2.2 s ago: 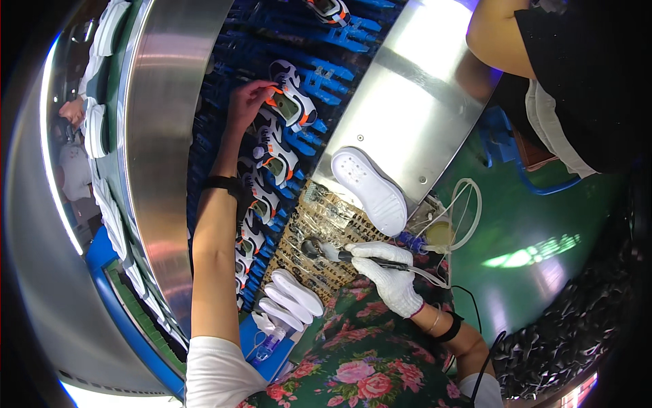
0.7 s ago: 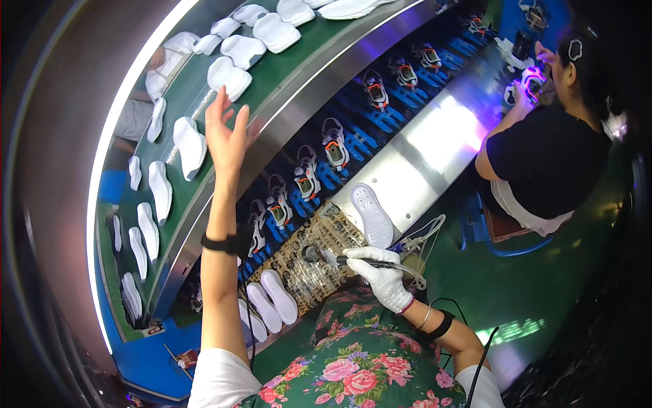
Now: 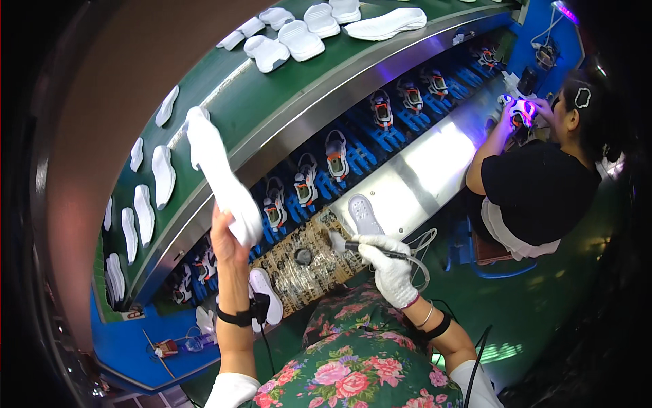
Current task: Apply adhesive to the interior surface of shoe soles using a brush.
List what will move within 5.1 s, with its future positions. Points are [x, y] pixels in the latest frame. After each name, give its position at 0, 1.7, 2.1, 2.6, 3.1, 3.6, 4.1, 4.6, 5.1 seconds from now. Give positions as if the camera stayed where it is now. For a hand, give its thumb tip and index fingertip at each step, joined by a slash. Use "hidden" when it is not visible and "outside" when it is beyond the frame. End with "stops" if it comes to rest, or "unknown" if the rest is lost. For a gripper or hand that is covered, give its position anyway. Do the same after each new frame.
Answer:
black-handled glue brush: [359, 247] [291, 255] [291, 271] [328, 292] [301, 281] [303, 300] [305, 290] [328, 258] [324, 259]
white shoe sole: [224, 175] [304, 270] [297, 266] [282, 260] [274, 250] [286, 247] [310, 255] [309, 259] [301, 248]
left hand: [223, 208]/[227, 176] [267, 267]/[303, 243] [261, 264]/[303, 243] [246, 260]/[304, 254] [235, 257]/[278, 234] [240, 242]/[300, 226] [277, 231]/[328, 247] [296, 252]/[314, 240] [281, 258]/[320, 233]
right hand: [364, 249]/[360, 240] [318, 280]/[304, 270] [319, 296]/[308, 292] [321, 299]/[314, 292] [323, 302]/[315, 295] [324, 313]/[316, 309] [328, 310]/[317, 306] [336, 265]/[329, 258] [335, 270]/[330, 259]

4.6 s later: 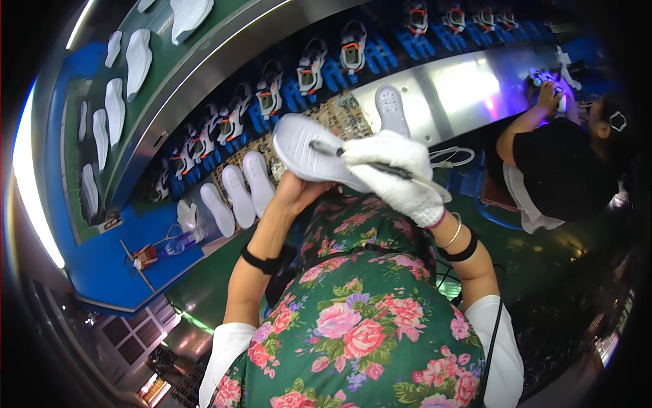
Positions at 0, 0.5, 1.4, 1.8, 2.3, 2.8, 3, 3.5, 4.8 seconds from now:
black-handled glue brush: [351, 156] [351, 156] [327, 148] [343, 162] [339, 180] [360, 180] [350, 213] [345, 195] [378, 163]
white shoe sole: [318, 153] [316, 137] [320, 128] [310, 122] [314, 121] [329, 116] [329, 113] [343, 116] outside
left hand: [301, 141]/[324, 131] [284, 148]/[339, 122] [299, 134]/[347, 120] [278, 126]/[336, 104] [276, 123]/[332, 100] [278, 123]/[345, 101] [278, 116]/[347, 95] [288, 106]/[358, 98] [192, 12]/outside
right hand: [359, 167]/[354, 156] [362, 175]/[360, 159] [354, 176]/[343, 163] [361, 181]/[357, 167] [358, 208]/[353, 202] [372, 194]/[371, 185] [367, 227]/[363, 216] [368, 215]/[363, 206] [389, 169]/[386, 159]

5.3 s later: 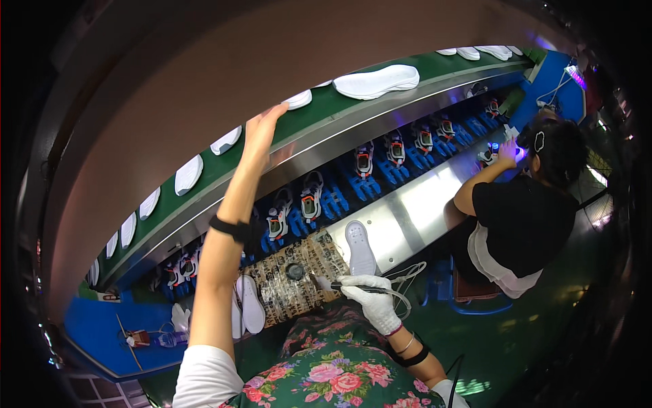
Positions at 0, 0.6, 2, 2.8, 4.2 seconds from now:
black-handled glue brush: [342, 286] [352, 277] [344, 259] [299, 271] [295, 294]
white shoe sole: [377, 82] [377, 82] [285, 284] [303, 277] [292, 275]
left hand: [284, 104]/[272, 97] [312, 88]/[302, 78] [265, 238]/[269, 231] [254, 270]/[296, 249] [254, 268]/[308, 260]
right hand: [347, 289]/[344, 281] [355, 281]/[353, 275] [354, 262]/[352, 253] [314, 286]/[309, 273] [323, 317]/[309, 309]

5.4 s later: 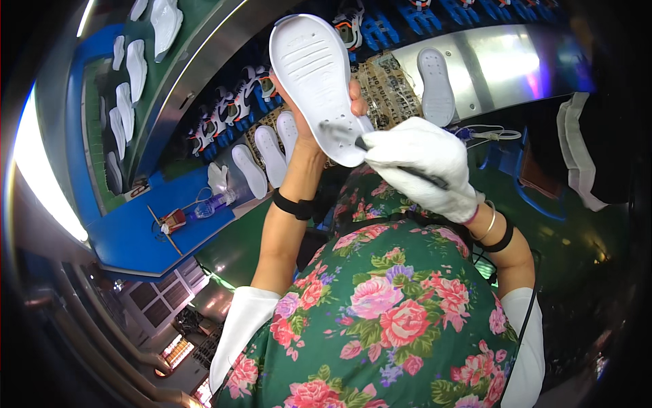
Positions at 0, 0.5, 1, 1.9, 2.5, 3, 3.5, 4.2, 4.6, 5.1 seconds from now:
black-handled glue brush: [361, 144] [351, 165] [388, 123] [389, 101] [393, 80] [381, 114] [394, 112] [390, 157] [396, 133] [406, 139]
white shoe sole: [320, 90] [358, 99] [357, 111] [373, 110] [373, 104] [350, 68] [344, 59] [369, 68] [393, 71] [390, 58]
left hand: [261, 83]/[338, 66] [311, 62]/[386, 81] [328, 81]/[373, 83] [336, 110]/[385, 101] [340, 106]/[387, 93] [318, 81]/[380, 52] [306, 71]/[375, 42] [309, 58]/[389, 41] [337, 49]/[403, 48] [337, 47]/[401, 39]
right hand: [381, 174]/[373, 165] [377, 197]/[364, 190] [400, 140]/[398, 126] [413, 125]/[407, 107] [411, 116]/[405, 98] [410, 133]/[406, 117] [417, 148]/[413, 131] [416, 178]/[410, 169] [424, 171]/[406, 161] [421, 167]/[418, 155]

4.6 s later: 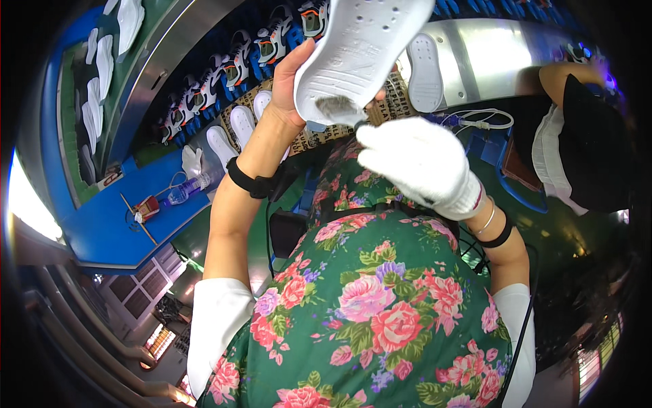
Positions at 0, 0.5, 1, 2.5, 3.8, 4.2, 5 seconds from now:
black-handled glue brush: [357, 122] [366, 130] [379, 118] [415, 104] [361, 100] [344, 107] [349, 113]
white shoe sole: [359, 56] [357, 42] [343, 64] hidden hidden hidden hidden
white shoe sole: [263, 106] [263, 106] [263, 106] [263, 106] [286, 112] [270, 121] [97, 124]
left hand: [299, 34]/[372, 32] [300, 32]/[371, 23] [301, 63]/[360, 55] outside [311, 131]/[275, 116] [296, 141]/[271, 121] [94, 104]/[101, 87]
right hand: [387, 163]/[365, 154] [382, 159]/[378, 147] [390, 126]/[383, 114] [426, 108]/[423, 96] [373, 98]/[370, 84] [353, 106]/[352, 92] [360, 116]/[361, 102]

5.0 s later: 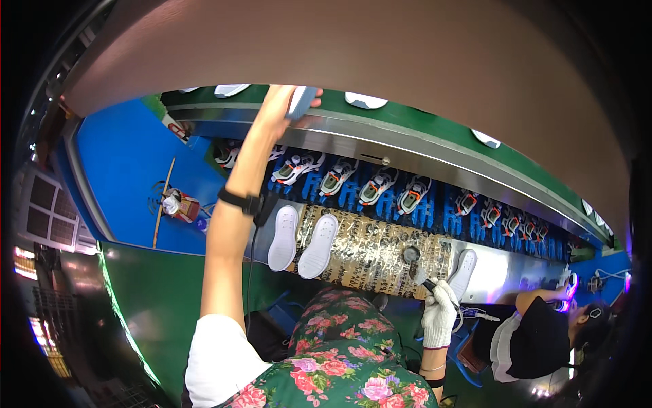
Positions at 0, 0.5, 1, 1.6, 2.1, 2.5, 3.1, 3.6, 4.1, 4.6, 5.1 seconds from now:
black-handled glue brush: [430, 285] [433, 289] [430, 283] [439, 288] [445, 290] [462, 287] [484, 288] [483, 287] [496, 287] [460, 288] [463, 271]
white shoe sole: [302, 101] hidden hidden hidden [428, 92] [437, 85] stops
white shoe sole: hidden hidden hidden hidden [523, 128] [523, 128] [521, 114] [530, 130] [409, 265] [410, 292] [415, 280]
left hand: [305, 80]/[312, 76] [331, 65]/[325, 58] [324, 69]/[319, 55] [399, 93]/[387, 55] [429, 109]/[424, 57] [517, 138]/[526, 109] [516, 130]/[517, 123] [520, 119]/[517, 115] [432, 211]/[430, 219] [400, 262]/[432, 292] [399, 256]/[429, 257]
right hand: [439, 290]/[440, 281] [441, 294]/[443, 286] [441, 289]/[441, 280] [448, 294]/[449, 287] [452, 297]/[454, 290] [464, 293]/[467, 286] [486, 292]/[487, 286] [485, 291]/[486, 285] [499, 293]/[502, 285] [465, 297]/[468, 285] [458, 293]/[466, 282]

